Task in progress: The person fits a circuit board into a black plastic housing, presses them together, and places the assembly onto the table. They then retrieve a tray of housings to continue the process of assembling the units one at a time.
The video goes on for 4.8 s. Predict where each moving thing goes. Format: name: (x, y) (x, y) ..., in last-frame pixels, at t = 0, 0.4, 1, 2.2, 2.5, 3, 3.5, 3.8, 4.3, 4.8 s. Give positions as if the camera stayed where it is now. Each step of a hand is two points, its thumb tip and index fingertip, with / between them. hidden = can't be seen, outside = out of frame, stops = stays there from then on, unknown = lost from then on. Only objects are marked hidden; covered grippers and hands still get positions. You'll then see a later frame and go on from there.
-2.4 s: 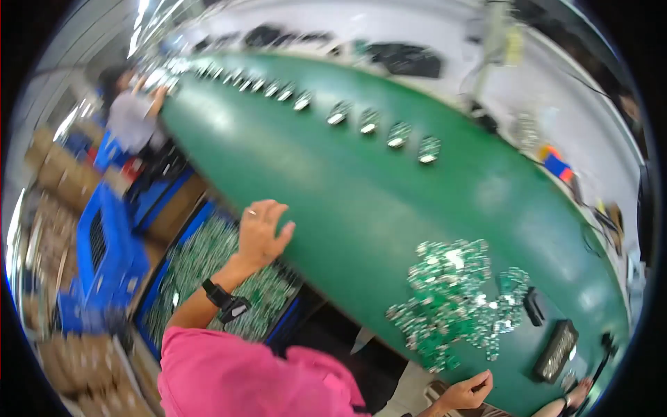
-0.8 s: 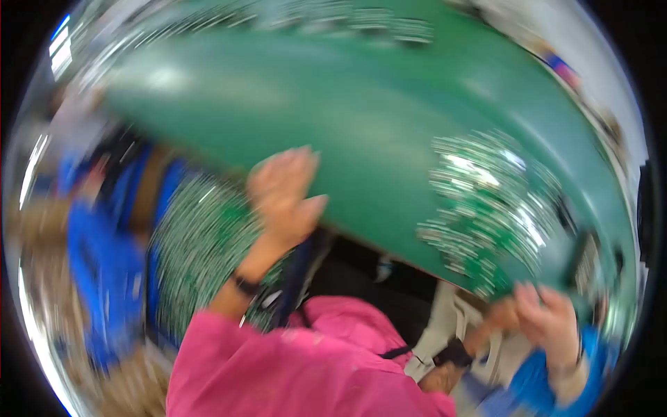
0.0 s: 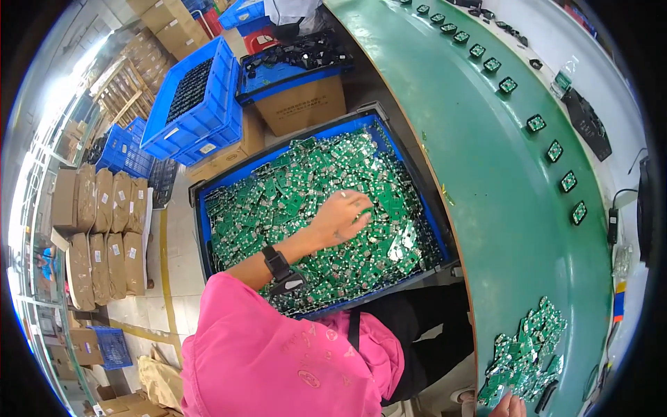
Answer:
left hand: (367, 218)/(370, 208) (360, 209)/(359, 195) (364, 294)/(380, 271) (280, 333)/(261, 301) (229, 369)/(209, 340) (167, 290)/(169, 281) (172, 154)/(173, 140) (221, 98)/(223, 83) (224, 107)/(228, 100) (255, 69)/(259, 63)
right hand: (494, 416)/(500, 402) outside/(541, 413) outside (470, 392)/(504, 392) (444, 407)/outside (250, 333)/(251, 349) (232, 124)/(238, 130) (266, 94)/(281, 115) (291, 104)/(293, 105) (307, 108)/(307, 108)

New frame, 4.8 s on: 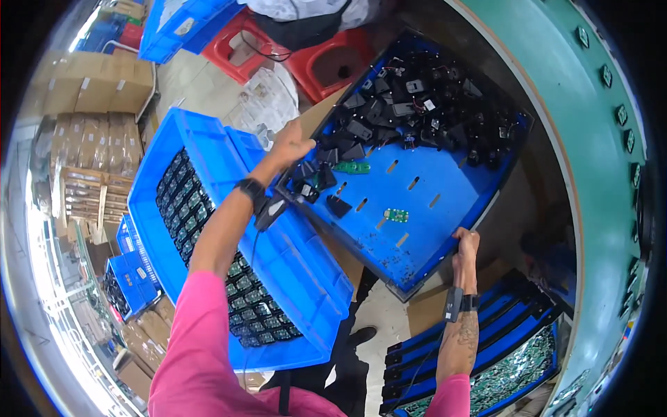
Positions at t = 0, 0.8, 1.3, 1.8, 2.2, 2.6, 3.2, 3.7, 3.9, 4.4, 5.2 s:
blue tray of black housings: (404, 167) (458, 188) (463, 257) (417, 359) outside (547, 373) (560, 318) (573, 323) (584, 313) stops
left hand: (311, 143)/(306, 119) (346, 129)/(358, 120) (340, 153)/(364, 138) (280, 230)/(314, 217) (378, 347)/(442, 321) (603, 273)/(604, 269) (622, 237)/(624, 239) (510, 358)/(542, 354) (512, 344)/(537, 349) outside outside/(454, 415)
right hand: (457, 232)/(457, 232) (479, 258)/(480, 252) (460, 343)/(464, 333) outside/(404, 410) outside outside (503, 365)/(505, 360) (519, 363)/(515, 348) (480, 405)/(482, 390) outside outside

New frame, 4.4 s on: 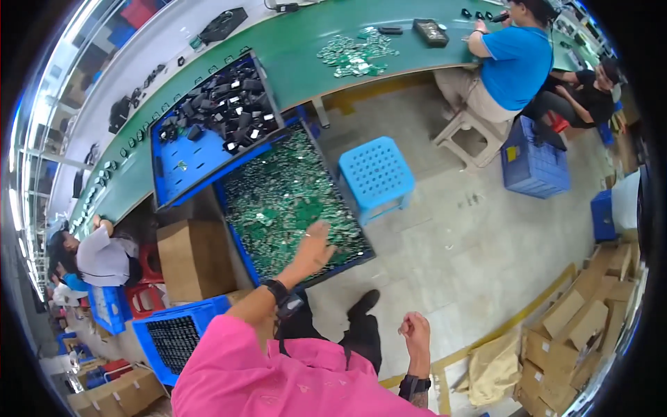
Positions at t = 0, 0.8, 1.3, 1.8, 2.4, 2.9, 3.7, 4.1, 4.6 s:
black plastic housing: hidden hidden hidden hidden hidden (265, 88) (366, 76) (379, 65) (378, 64)
green circuit board: hidden hidden hidden hidden hidden hidden (388, 50) (397, 47) (404, 64)
light blue plastic stool: (376, 174) (376, 174) (376, 174) (361, 164) (386, 113) (386, 113) hidden hidden hidden
left hand: (329, 251)/(326, 227) (363, 228)/(357, 223) (388, 187)/(376, 183) (372, 181)/(352, 187) (359, 153)/(361, 159) (273, 81)/(265, 85) (351, 69)/(361, 70) (385, 64)/(374, 59) (385, 71)/(372, 57)
right hand: (408, 313)/(403, 317) (490, 190)/(483, 198) (475, 136)/(471, 141) (424, 139)/(427, 143) (434, 156)/(437, 156) (397, 105)/(394, 105) (392, 66)/(388, 51) (400, 47)/(402, 44) (404, 65)/(398, 57)

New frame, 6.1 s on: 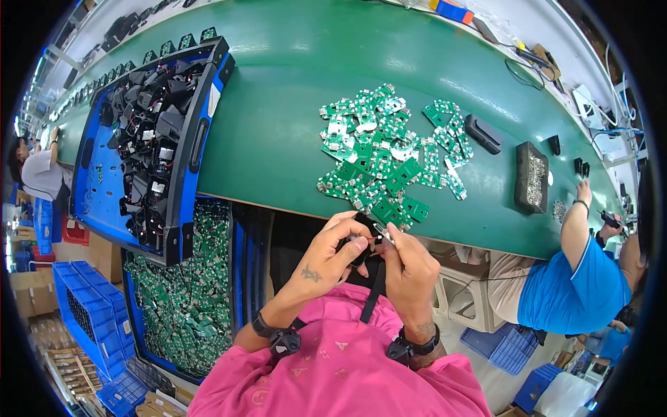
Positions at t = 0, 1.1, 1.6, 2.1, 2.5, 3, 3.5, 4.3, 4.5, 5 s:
black plastic housing: (363, 229) (368, 230) (369, 227) (381, 233) (370, 220) (345, 210) (354, 216) (345, 221) (367, 226) (344, 226)
green circuit board: (384, 232) (370, 236) (372, 236) (370, 232) (369, 228) (349, 224) (354, 231) (349, 229) (375, 232) (353, 228)
left hand: (365, 240)/(367, 243) (363, 245)/(365, 207) (364, 241)/(365, 207) (360, 234)/(347, 195) (362, 238)/(358, 203) (349, 242)/(340, 192) (352, 250)/(349, 198) (353, 243)/(349, 203) (373, 242)/(375, 205) (358, 238)/(356, 196)
right hand: (390, 243)/(389, 226) (380, 252)/(384, 223) (386, 237)/(389, 236) (355, 231)/(357, 227) (373, 241)/(367, 237) (365, 248)/(368, 247) (370, 253)/(374, 250) (372, 241)/(375, 237) (398, 236)/(401, 229) (376, 218)/(376, 222)

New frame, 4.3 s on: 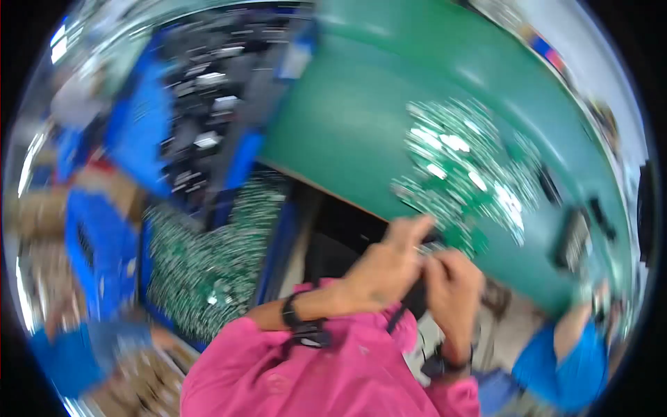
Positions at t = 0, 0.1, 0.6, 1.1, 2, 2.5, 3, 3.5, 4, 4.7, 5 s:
black plastic housing: (429, 240) (448, 252) (428, 244) (428, 272) (432, 270) (453, 260) (458, 79) (427, 25) (431, 16) stops
green circuit board: (430, 249) (449, 257) (434, 248) (425, 277) (432, 270) (454, 259) (457, 77) (427, 24) (431, 14) stops
black plastic housing: hidden hidden hidden hidden hidden hidden hidden hidden hidden (252, 25) (244, 4)
green circuit board: hidden hidden hidden hidden hidden hidden hidden hidden hidden (532, 171) (546, 193)
black oblong case: (549, 186) (549, 186) (549, 186) (549, 186) (549, 186) (549, 186) (549, 186) (558, 192) (553, 218) stops
left hand: (418, 259)/(430, 219) (439, 266)/(454, 231) (427, 256)/(444, 216) (410, 266)/(442, 236) (414, 271)/(431, 237) (440, 256)/(451, 223) (438, 79)/(445, 62) (417, 24)/(416, 14) (415, 90)/(412, 77) (285, 48)/(280, 23) outside
right hand: (438, 263)/(441, 260) (459, 266)/(462, 259) (451, 243)/(446, 246) (431, 269)/(437, 279) (432, 260)/(441, 238) (446, 254)/(453, 214) (503, 185)/(513, 157) (540, 190)/(549, 178) (537, 166)/(551, 154) (535, 174)/(541, 172) (548, 197)/(550, 185)

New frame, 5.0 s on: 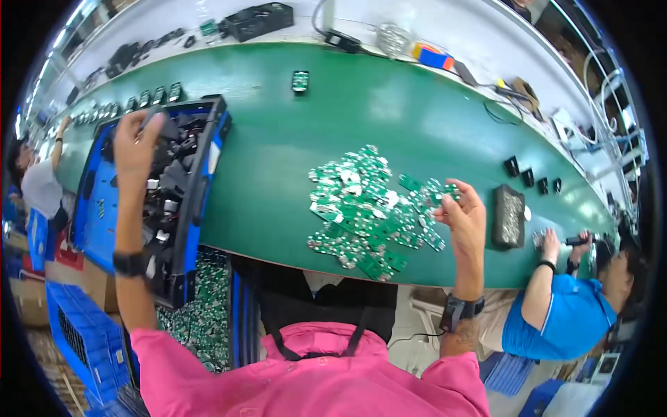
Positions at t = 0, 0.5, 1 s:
black plastic housing: (156, 123) (349, 264) (350, 272)
green circuit board: (445, 193) (345, 293) (344, 308)
left hand: (158, 117)/(152, 114) (328, 242)/(341, 256) (333, 248)/(349, 263)
right hand: (447, 196)/(448, 184) (355, 292)/(356, 284) (353, 313)/(352, 305)

